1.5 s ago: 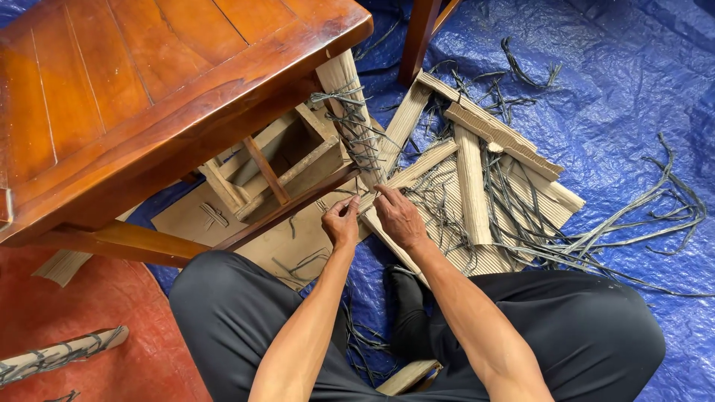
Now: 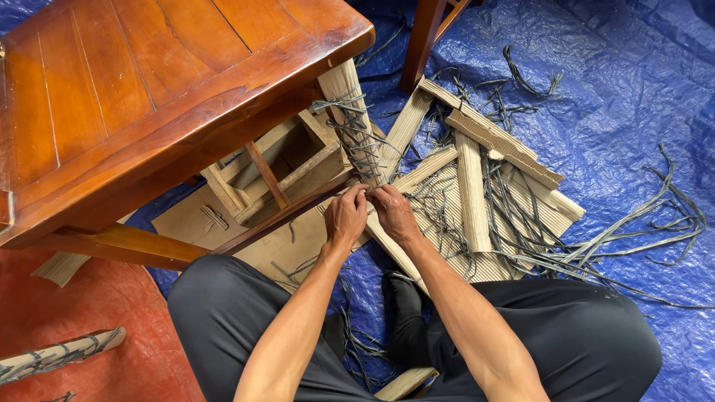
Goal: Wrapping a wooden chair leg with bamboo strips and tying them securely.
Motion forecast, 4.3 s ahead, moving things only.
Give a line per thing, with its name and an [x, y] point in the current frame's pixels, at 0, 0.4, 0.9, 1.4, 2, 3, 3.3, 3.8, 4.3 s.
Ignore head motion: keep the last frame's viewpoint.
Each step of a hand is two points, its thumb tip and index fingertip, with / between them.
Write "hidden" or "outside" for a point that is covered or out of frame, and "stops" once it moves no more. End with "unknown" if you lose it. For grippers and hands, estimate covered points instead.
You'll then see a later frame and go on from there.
left hand: [358, 189]/[361, 183] [367, 193]/[363, 192] [370, 199]/[363, 197] [367, 193]/[369, 200] [363, 188]/[364, 190] [353, 184]/[353, 177] [353, 183]/[353, 176] [364, 185]/[362, 180] [368, 186]/[366, 192]
right hand: [371, 200]/[368, 195] [372, 202]/[369, 192] [372, 198]/[373, 192] [372, 197]/[373, 190] [377, 194]/[377, 188] [377, 188]/[386, 181] [380, 185]/[384, 188] [379, 186]/[384, 193] [374, 188]/[378, 191]

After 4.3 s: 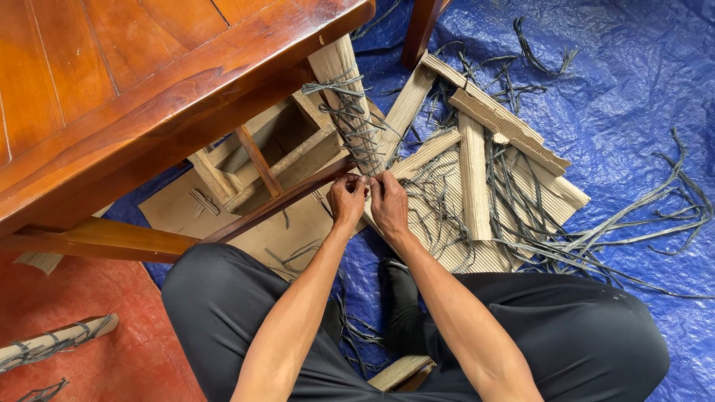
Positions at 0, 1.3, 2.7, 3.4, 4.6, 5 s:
left hand: [364, 176]/[361, 182] [347, 174]/[348, 174] [364, 178]/[361, 181] stops

